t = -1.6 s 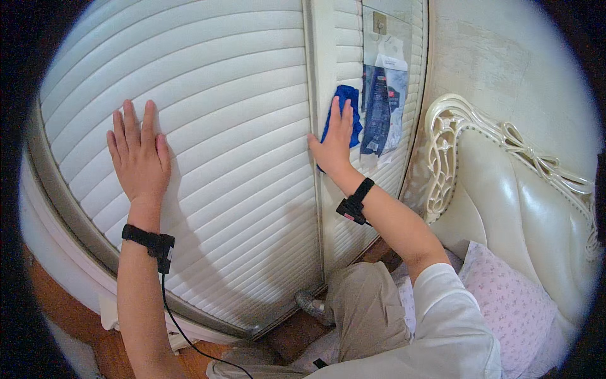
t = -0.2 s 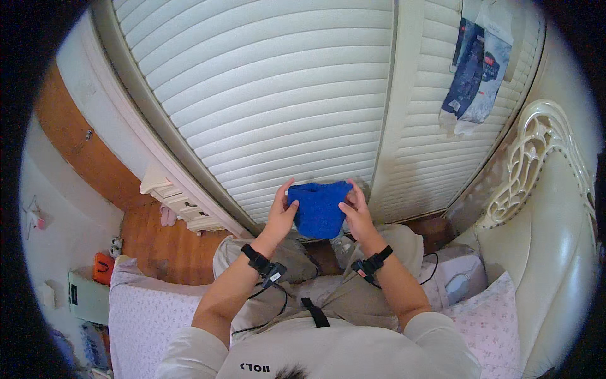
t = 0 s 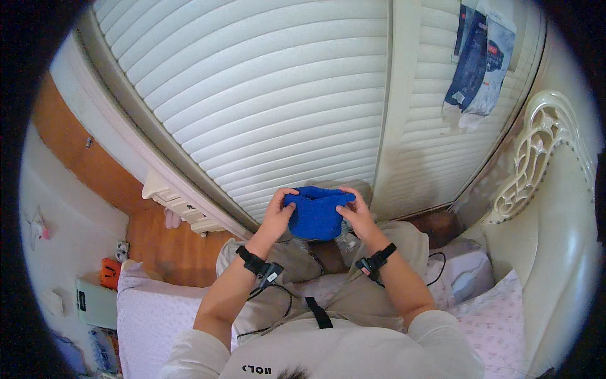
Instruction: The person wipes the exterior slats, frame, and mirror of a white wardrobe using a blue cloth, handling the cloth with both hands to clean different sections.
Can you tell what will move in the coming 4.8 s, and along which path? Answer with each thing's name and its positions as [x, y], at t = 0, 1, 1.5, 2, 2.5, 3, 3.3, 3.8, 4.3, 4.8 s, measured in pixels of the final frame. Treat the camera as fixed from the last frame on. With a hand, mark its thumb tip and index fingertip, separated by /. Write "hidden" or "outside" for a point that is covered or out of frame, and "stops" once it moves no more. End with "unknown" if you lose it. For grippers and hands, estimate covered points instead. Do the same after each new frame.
blue cloth: [316, 212] [358, 198] [389, 186] [415, 180] [438, 166] [437, 149] [470, 135] [447, 62] [422, 72] [454, 78]
left hand: [296, 204]/[297, 193] [350, 174]/[346, 178] [399, 187]/[393, 172] [416, 167]/[416, 163] [419, 139]/[417, 137] [412, 162]/[407, 146] [402, 140]/[394, 113] [395, 126]/[379, 103] [390, 123]/[374, 105] [410, 96]/[375, 74]
right hand: [337, 207]/[341, 187] [386, 181]/[383, 180] [394, 193]/[391, 188] [426, 196]/[432, 183] [453, 173]/[454, 165] [436, 155]/[439, 151] [471, 130]/[491, 125] [442, 83]/[457, 60] [409, 93]/[420, 66] [446, 95]/[459, 71]

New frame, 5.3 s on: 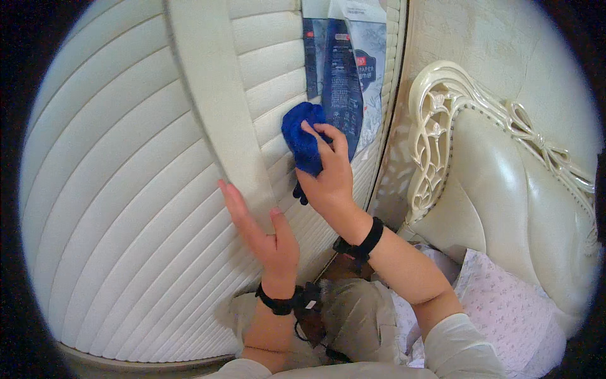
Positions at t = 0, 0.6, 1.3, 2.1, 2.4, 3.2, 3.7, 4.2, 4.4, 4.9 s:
blue cloth: [304, 140] [283, 159] [298, 165] [288, 208] [307, 196] [290, 218] [310, 202] [314, 195] [338, 185] [368, 130]
left hand: [271, 210]/[228, 188] [275, 232]/[252, 211] [274, 233]/[257, 213] [267, 239]/[244, 220] [268, 239]/[237, 222] [268, 237]/[231, 221] unknown
right hand: [302, 171]/[307, 125] [288, 193]/[278, 145] [297, 184]/[296, 149] [288, 227]/[286, 203] [305, 224]/[309, 188] [298, 242]/[293, 211] [302, 233]/[310, 200] [303, 226]/[305, 197] [327, 204]/[336, 175] [362, 145]/[367, 123]

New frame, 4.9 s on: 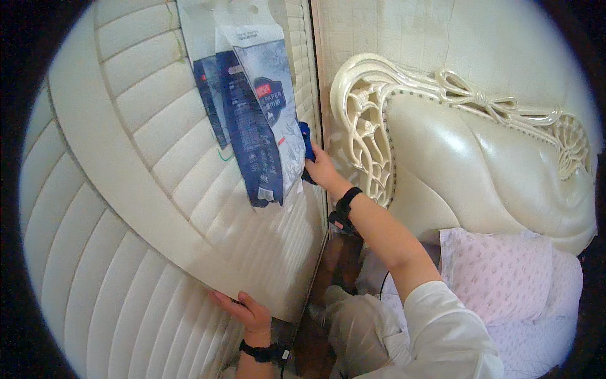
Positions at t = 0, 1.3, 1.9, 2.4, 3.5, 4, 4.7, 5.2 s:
blue cloth: [307, 147] [320, 106] [318, 110] [316, 113] [287, 232] [267, 265] [287, 220] [319, 153]
left hand: [238, 294]/[208, 289] [253, 293]/[230, 288] [250, 293]/[226, 288] [249, 296]/[224, 288] [251, 288]/[226, 278] [249, 290]/[223, 280] [259, 292]/[214, 293] [252, 294]/[214, 298]
right hand: [305, 164]/[303, 140] [311, 119]/[319, 98] [299, 169]/[304, 136] [300, 141]/[306, 118] [288, 258]/[290, 223] [265, 294]/[266, 265] [283, 236]/[290, 213] [314, 159]/[308, 154]

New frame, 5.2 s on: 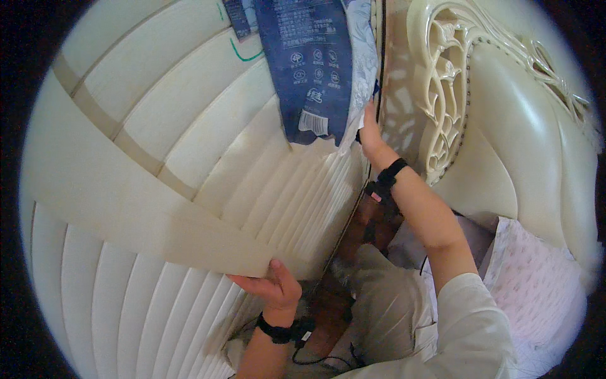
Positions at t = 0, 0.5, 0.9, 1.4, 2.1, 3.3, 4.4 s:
blue cloth: [375, 93] [371, 122] [367, 145] [342, 171] [304, 228] hidden [322, 196]
left hand: [271, 262]/[221, 267] [291, 261]/[243, 257] [289, 257]/[251, 260] [289, 255]/[252, 253] [288, 261]/[248, 256] [298, 260]/[260, 257] [284, 267]/[219, 258]
right hand: [369, 99]/[361, 93] [379, 87]/[373, 88] [364, 112]/[363, 109] [333, 174]/[350, 157] [305, 254]/[302, 230] [385, 108]/[386, 93] [318, 223]/[326, 188]

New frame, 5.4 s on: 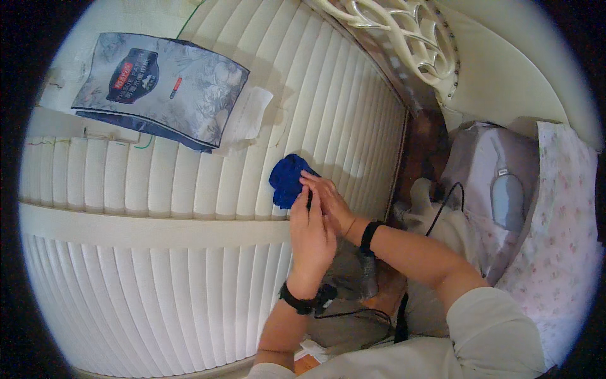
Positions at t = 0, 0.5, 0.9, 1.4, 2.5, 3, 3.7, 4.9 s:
blue cloth: [291, 181] [303, 183] [308, 155] [323, 83] [330, 94] [313, 167] [314, 162] [353, 82]
left hand: [330, 216]/[314, 190] [315, 212]/[308, 202] [313, 183]/[315, 162] [330, 105]/[330, 92] [339, 128]/[341, 104] [325, 196]/[323, 178] [315, 224]/[319, 209] [329, 176]/[328, 160]
right hand: [309, 211]/[303, 179] [323, 218]/[323, 211] [307, 227]/[307, 223] [313, 198]/[310, 195] [337, 163]/[339, 151] [329, 186]/[326, 166] [318, 186]/[317, 160] [345, 94]/[356, 76]

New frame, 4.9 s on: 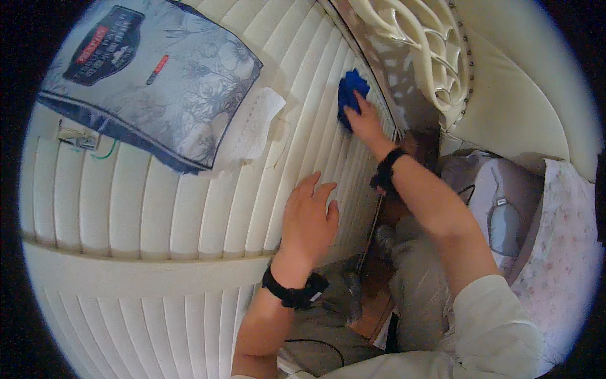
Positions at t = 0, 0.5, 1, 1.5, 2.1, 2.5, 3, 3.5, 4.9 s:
blue cloth: [352, 98] [332, 188] [328, 207] [329, 208] [346, 174] [375, 129] [374, 91] [366, 146] [364, 135]
left hand: [330, 203]/[329, 184] [295, 246]/[295, 224] [291, 280]/[287, 274] [295, 256]/[292, 250] [300, 250]/[286, 250] [315, 253]/[305, 248] [309, 260]/[312, 257] [322, 252]/[307, 252] [321, 258]/[304, 258]
right hand: [344, 109]/[356, 91] [316, 209]/[336, 182] [312, 227]/[332, 202] [314, 223]/[335, 197] [335, 182]/[350, 164] [367, 126]/[377, 117] [367, 98]/[376, 81] [356, 151]/[365, 140] [358, 138]/[358, 135]

